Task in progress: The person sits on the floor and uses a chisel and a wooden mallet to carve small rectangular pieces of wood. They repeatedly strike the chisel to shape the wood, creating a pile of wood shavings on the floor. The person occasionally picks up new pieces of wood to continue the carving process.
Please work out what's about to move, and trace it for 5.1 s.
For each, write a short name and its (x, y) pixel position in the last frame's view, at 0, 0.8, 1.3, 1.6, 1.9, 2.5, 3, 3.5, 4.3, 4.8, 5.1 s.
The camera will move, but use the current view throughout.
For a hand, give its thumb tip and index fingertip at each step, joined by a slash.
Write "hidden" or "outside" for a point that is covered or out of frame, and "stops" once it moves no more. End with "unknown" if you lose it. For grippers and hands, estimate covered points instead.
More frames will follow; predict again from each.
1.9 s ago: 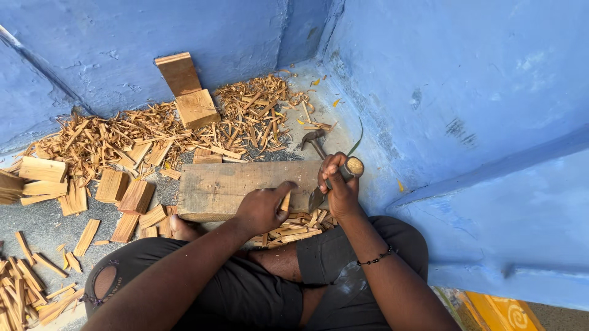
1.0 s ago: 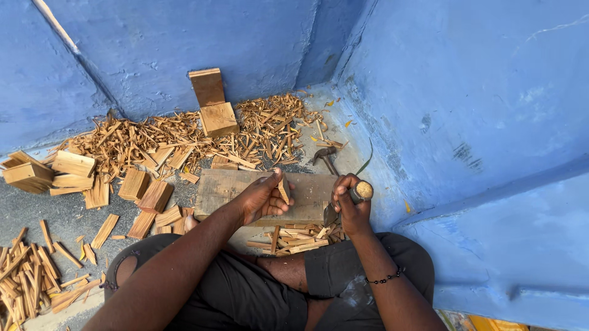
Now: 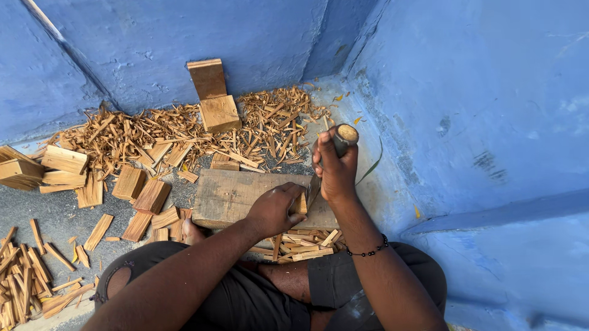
wide chisel with dark, wood-topped handle: (329, 164) (339, 164) (339, 164) (341, 164) (342, 164) (337, 170) (344, 177) (331, 175) (343, 181) (327, 181) (339, 183)
small flat rectangular wood piece: (300, 203) (298, 205) (299, 204) (299, 204) (299, 204) (298, 202) (306, 196) (302, 195) (306, 192) (299, 198) (302, 195)
left hand: (303, 220)/(303, 189) (302, 219)/(306, 187) (302, 219)/(307, 187) (302, 219)/(308, 187) (302, 218)/(307, 187) (303, 216)/(304, 187) (309, 212)/(308, 183) (307, 210)/(305, 182) stops
right hand: (323, 134)/(327, 140) (345, 134)/(341, 146) (348, 134)/(343, 147) (348, 133)/(344, 145) (349, 134)/(345, 147) (332, 145)/(335, 160) (333, 161)/(337, 169) (325, 160)/(333, 163) (332, 168)/(339, 173) (321, 164)/(330, 166) (329, 167)/(336, 172)

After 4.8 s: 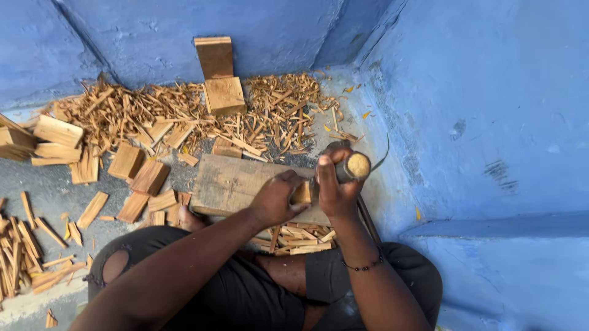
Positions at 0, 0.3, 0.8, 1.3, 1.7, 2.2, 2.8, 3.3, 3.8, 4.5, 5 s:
wide chisel with dark, wood-topped handle: (335, 179) (347, 182) (331, 177) (319, 168) (316, 168) (309, 179) (316, 166) (317, 176) (305, 191) (313, 176) (307, 189)
small flat rectangular wood piece: (302, 193) (305, 190) (300, 190) (290, 190) (291, 190) (291, 191) (295, 198) (301, 200) stops
left hand: (306, 208)/(307, 182) (307, 206)/(307, 177) (303, 209)/(301, 178) (297, 195)/(298, 183) (296, 195)/(298, 182) (295, 194)/(299, 183) (298, 202)/(302, 190) (304, 202)/(305, 190) stops
right hand: (329, 160)/(338, 163) (338, 165)/(345, 170) (321, 158)/(330, 161) (315, 155)/(321, 144) (349, 169)/(362, 105) (267, 151)/(305, 154) (280, 134)/(301, 131) (252, 151)/(283, 130) (255, 164)/(292, 159) (264, 156)/(292, 150) (263, 169)/(288, 168)

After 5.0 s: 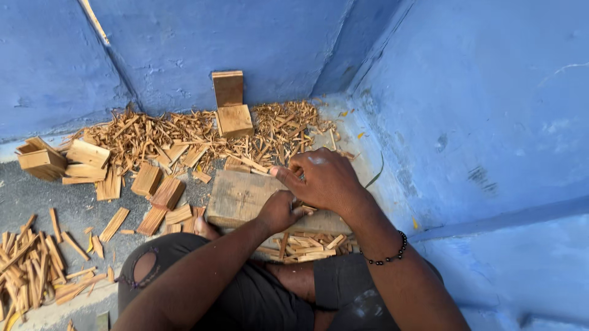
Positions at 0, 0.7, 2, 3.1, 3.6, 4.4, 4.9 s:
wide chisel with dark, wood-topped handle: (313, 193) (312, 199) (340, 193) (333, 193) (339, 195) (343, 186) (336, 180)
small flat rectangular wood piece: (305, 209) (304, 214) (269, 176) (267, 179) (298, 207) (300, 204) (304, 207)
left hand: (306, 216)/(304, 204) (305, 217)/(309, 206) (273, 183)/(277, 165) (265, 187)/(271, 174) (295, 214)/(301, 202) (299, 209)/(301, 198) (307, 216)/(308, 205)
right hand: (275, 176)/(296, 177) (276, 170)/(297, 167) (352, 172)/(363, 163) (332, 178)/(337, 172) (334, 177)/(342, 180) (340, 169)/(343, 174) (329, 163)/(332, 171)

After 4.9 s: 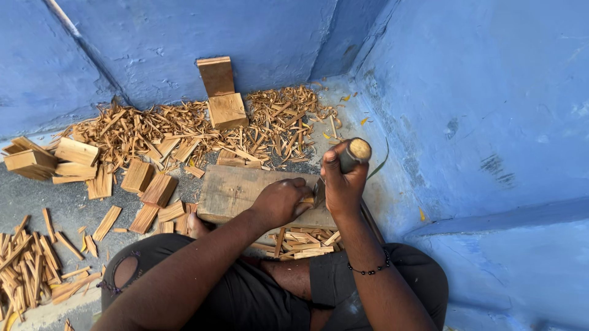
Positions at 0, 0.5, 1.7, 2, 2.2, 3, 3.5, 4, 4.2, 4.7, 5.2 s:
wide chisel with dark, wood-topped handle: (337, 173) (328, 162) (337, 181) (325, 175) (330, 174) (345, 171) (350, 177) (335, 171) stops
left hand: (309, 209)/(310, 197) (305, 206)/(307, 192) (304, 204)/(307, 197) (303, 206)/(307, 201) (305, 207)/(307, 200) (297, 196)/(302, 185) (300, 204)/(306, 192) (305, 205)/(308, 191) (303, 206)/(309, 191) (303, 204)/(308, 192) (301, 199)/(306, 197)
right hand: (329, 154)/(333, 161) (313, 150)/(314, 153) (323, 165)/(334, 168) (309, 162)/(320, 163) (313, 163)/(319, 169) (333, 158)/(341, 156) (343, 156)/(351, 163) (315, 152)/(325, 158) (314, 150)/(323, 158) (313, 151)/(321, 159) (312, 153)/(319, 162)

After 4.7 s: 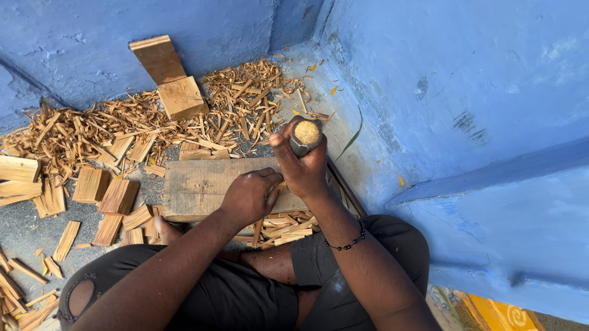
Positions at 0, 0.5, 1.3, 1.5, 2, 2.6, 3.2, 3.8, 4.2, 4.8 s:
wide chisel with dark, wood-topped handle: (298, 155) (298, 156) (303, 164) (310, 170) (313, 162) (297, 160) (301, 158) (324, 153) (320, 154) (329, 163)
small flat rectangular wood piece: (279, 187) (279, 190) (277, 190) (282, 182) (281, 182) (278, 185) (279, 184) (292, 205) (272, 183) (280, 188)
left hand: (277, 192)/(281, 179) (274, 187)/(280, 184) (272, 195)/(278, 182) (273, 189)/(277, 178) (272, 191)/(277, 181) (269, 191)/(277, 179) (272, 189)/(277, 180) (293, 213)/(295, 198) (274, 189)/(274, 177) (280, 194)/(282, 181)
right hand: (273, 137)/(285, 145) (272, 140)/(282, 148) (277, 148)/(289, 149) (291, 162)/(302, 166) (300, 151)/(311, 154) (278, 143)/(289, 144) (285, 140)/(294, 145) (317, 130)/(321, 136) (303, 144)/(311, 130) (321, 136)/(327, 144)

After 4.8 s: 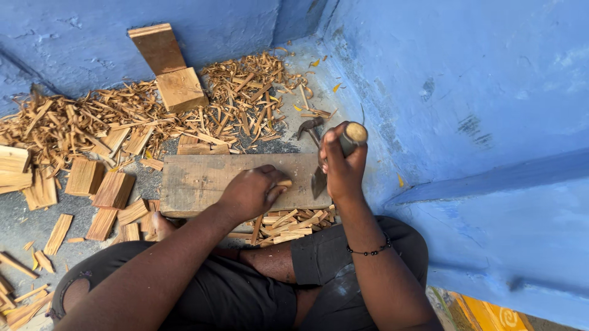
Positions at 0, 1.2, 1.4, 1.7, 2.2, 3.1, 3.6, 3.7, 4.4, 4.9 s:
wide chisel with dark, wood-topped handle: (336, 161) (314, 146) (312, 147) (325, 166) (307, 159) (310, 162) (310, 163) (314, 164) (304, 159) (317, 158)
right hand: (329, 133)/(334, 142) (291, 133)/(297, 137) (286, 131)/(295, 136) (299, 154)/(314, 156) (283, 138)/(297, 145) (294, 141)/(305, 149) (295, 143)/(304, 156) (299, 147)/(312, 155) (283, 143)/(292, 151) (311, 137)/(310, 137)

